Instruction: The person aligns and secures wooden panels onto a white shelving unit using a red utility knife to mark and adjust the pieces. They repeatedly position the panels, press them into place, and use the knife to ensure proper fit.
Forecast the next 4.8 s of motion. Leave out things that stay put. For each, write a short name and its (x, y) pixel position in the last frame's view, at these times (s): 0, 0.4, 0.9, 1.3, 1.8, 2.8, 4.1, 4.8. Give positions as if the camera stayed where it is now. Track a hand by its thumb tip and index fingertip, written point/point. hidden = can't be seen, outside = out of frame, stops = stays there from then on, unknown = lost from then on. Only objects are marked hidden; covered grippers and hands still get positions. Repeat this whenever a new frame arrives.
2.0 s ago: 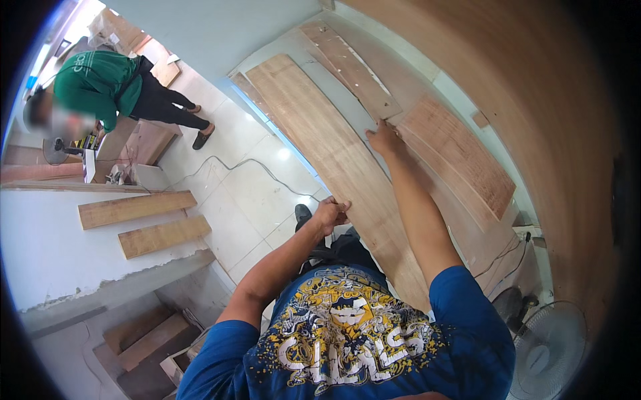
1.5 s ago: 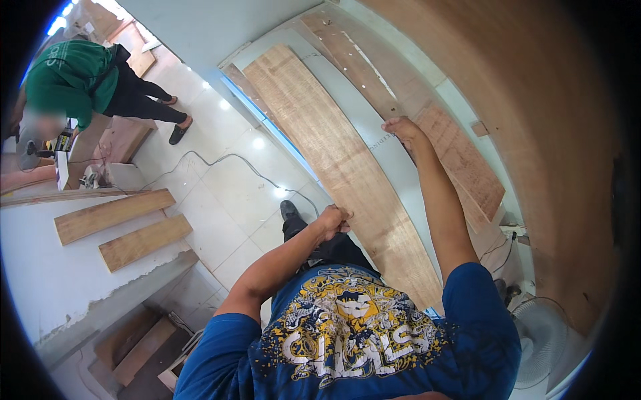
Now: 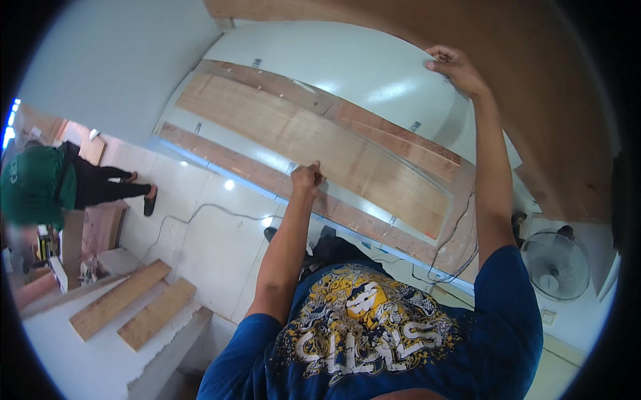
white laminate sheet: (351, 70) (327, 133) (299, 157) (337, 154) (365, 168) stops
long light plywood board: (316, 148) (323, 172) (196, 88) stops
reddish plywood panel: (396, 135) (396, 135) (396, 135) (396, 135) (396, 135) (402, 126) (273, 117) (271, 128)
left hand: (319, 161)/(320, 165) (300, 159)/(315, 168) (300, 175)/(312, 177) (277, 154)/(279, 163) (260, 142)/(259, 143) (297, 157)/(296, 164) (255, 182)/(256, 187) (236, 137)/(228, 126)
right hand: (425, 66)/(424, 59) (385, 120)/(387, 116) (339, 136)/(338, 130) (358, 141)/(364, 129) (392, 158)/(400, 155) (453, 147)/(450, 149) (339, 148)/(338, 144) (306, 182)/(324, 145)

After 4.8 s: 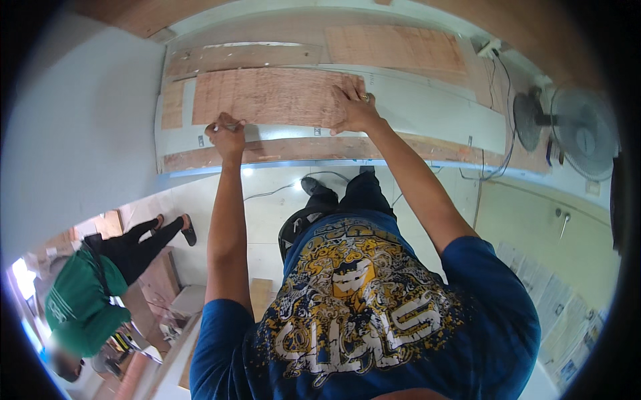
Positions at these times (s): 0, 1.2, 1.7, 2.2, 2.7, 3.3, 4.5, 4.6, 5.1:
reddish plywood panel: (278, 97) (266, 97) (265, 87) (264, 89) (263, 89) (225, 102) (264, 92) stops
lighter reddish plywood panel: (396, 50) (396, 50) (396, 50) (396, 50) (396, 50) (396, 50) (439, 36) (456, 48) (428, 115)
left hand: (244, 124)/(230, 118) (216, 119)/(202, 126) (214, 105)/(209, 110) (213, 106)/(212, 110) (217, 111)/(203, 118) (162, 137)/(164, 144) (281, 158)/(279, 160) (285, 156)/(282, 158) (362, 122)/(355, 100)
right hand: (338, 131)/(337, 88) (352, 120)/(341, 73) (348, 119)/(341, 73) (346, 120)/(340, 76) (343, 120)/(335, 80) (298, 123)/(291, 85) (484, 52)/(478, 50) (502, 75)/(496, 70) (465, 141)/(456, 136)

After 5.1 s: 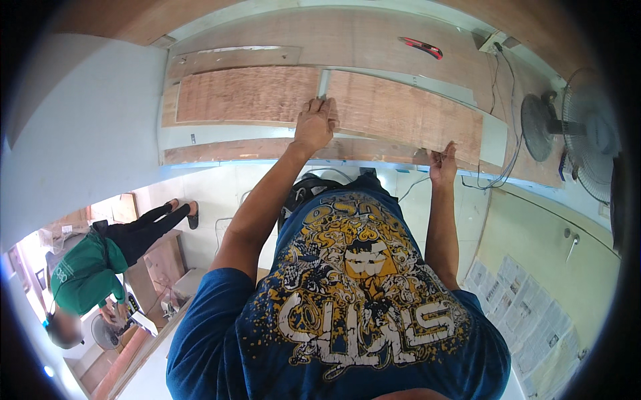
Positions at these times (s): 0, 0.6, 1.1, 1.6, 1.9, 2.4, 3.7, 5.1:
lighter reddish plywood panel: (406, 115) (419, 117) (427, 114) (369, 119) (369, 119) (363, 108) (397, 106) (403, 112)
left hand: (336, 123)/(330, 101) (322, 131)/(328, 115) (322, 130)/(324, 112) (296, 140)/(286, 127) (259, 150)/(253, 145) (255, 126)/(241, 106) (242, 121)/(234, 110) (324, 134)/(324, 114)
right hand: (456, 144)/(448, 138) (468, 153)/(470, 154) (464, 138)/(466, 139) (393, 109)/(397, 85) (320, 113)/(308, 72) (330, 123)/(313, 77) (345, 109)/(343, 69) (338, 115)/(340, 77)

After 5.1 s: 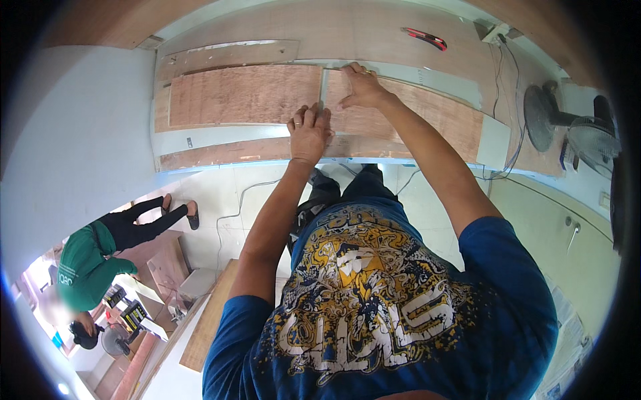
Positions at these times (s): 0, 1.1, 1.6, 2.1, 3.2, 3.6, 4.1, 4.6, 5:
reddish plywood panel: (245, 95) (230, 96) (230, 96) (229, 99) (239, 97) (239, 98) (233, 97) (231, 94) (232, 88)
lighter reddish plywood panel: (416, 112) (367, 127) (359, 132) (359, 118) (396, 110) (394, 110) (388, 121) (411, 123) (426, 133)
left hand: (329, 131)/(328, 110) (324, 119)/(323, 102) (314, 120)/(321, 107) (307, 125)/(306, 105) (327, 143)/(321, 127) (291, 137)/(279, 114) (293, 122)/(311, 70) (284, 108)/(303, 64) (284, 104)/(303, 63)
right hand: (341, 110)/(342, 70) (347, 99)/(338, 60) (333, 100)/(329, 64) (347, 98)/(344, 57) (462, 122)/(476, 130) (432, 123)/(453, 103) (331, 132)/(332, 96) (323, 133)/(324, 98) (320, 135)/(325, 98)

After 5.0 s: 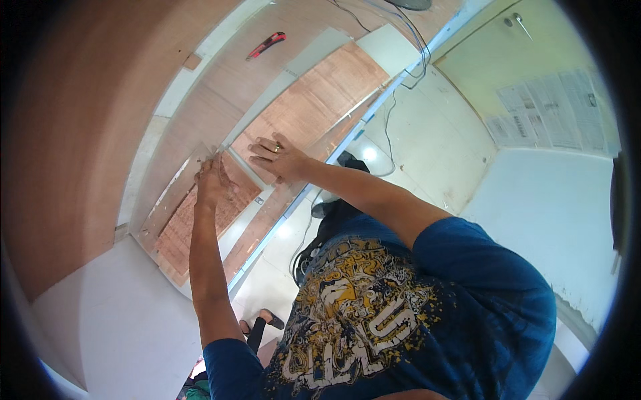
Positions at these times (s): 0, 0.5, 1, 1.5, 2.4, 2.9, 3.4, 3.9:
reddish plywood panel: (195, 215) (200, 214) (196, 231) (200, 215) (200, 215) (197, 211) (201, 216) (206, 214)
lighter reddish plywood panel: (311, 110) (304, 112) (296, 117) (310, 107) (304, 121) (321, 113) (330, 121) (307, 109)
left hand: (236, 191)/(218, 154) (237, 191)/(220, 154) (231, 185)/(214, 161) (238, 187)/(220, 150) (239, 144)/(236, 142) (238, 140)/(230, 137) (236, 145)/(228, 148) (234, 167)/(224, 151)
right hand: (277, 185)/(253, 160) (348, 84)/(376, 62) (348, 84)/(372, 59) (293, 154)/(251, 126) (301, 143)/(254, 115) (308, 130)/(259, 103) (320, 131)/(279, 120) (302, 146)/(256, 122)

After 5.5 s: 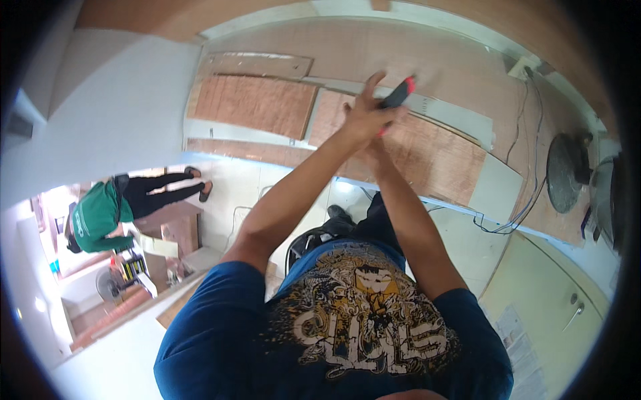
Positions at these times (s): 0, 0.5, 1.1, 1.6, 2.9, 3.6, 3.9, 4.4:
lighter reddish plywood panel: (413, 150) (402, 144) (385, 140) (384, 140) (417, 145) stops
red utility knife: (397, 97) (261, 230) (273, 211) (278, 195) (273, 139) (293, 132) (281, 138) (247, 103)
left hand: (399, 110)/(390, 88) (264, 237)/(272, 225) (271, 207)/(283, 215) (293, 202)/(294, 205) (290, 138)/(286, 136) (308, 146)/(293, 133) (297, 147)/(292, 133) (257, 115)/(253, 104)
right hand: (337, 135)/(344, 105) (347, 143)/(354, 100) (367, 151)/(373, 123) (342, 161)/(329, 129) (305, 94)/(310, 86) (298, 105)/(294, 92) (304, 115)/(297, 90) (316, 117)/(306, 89)

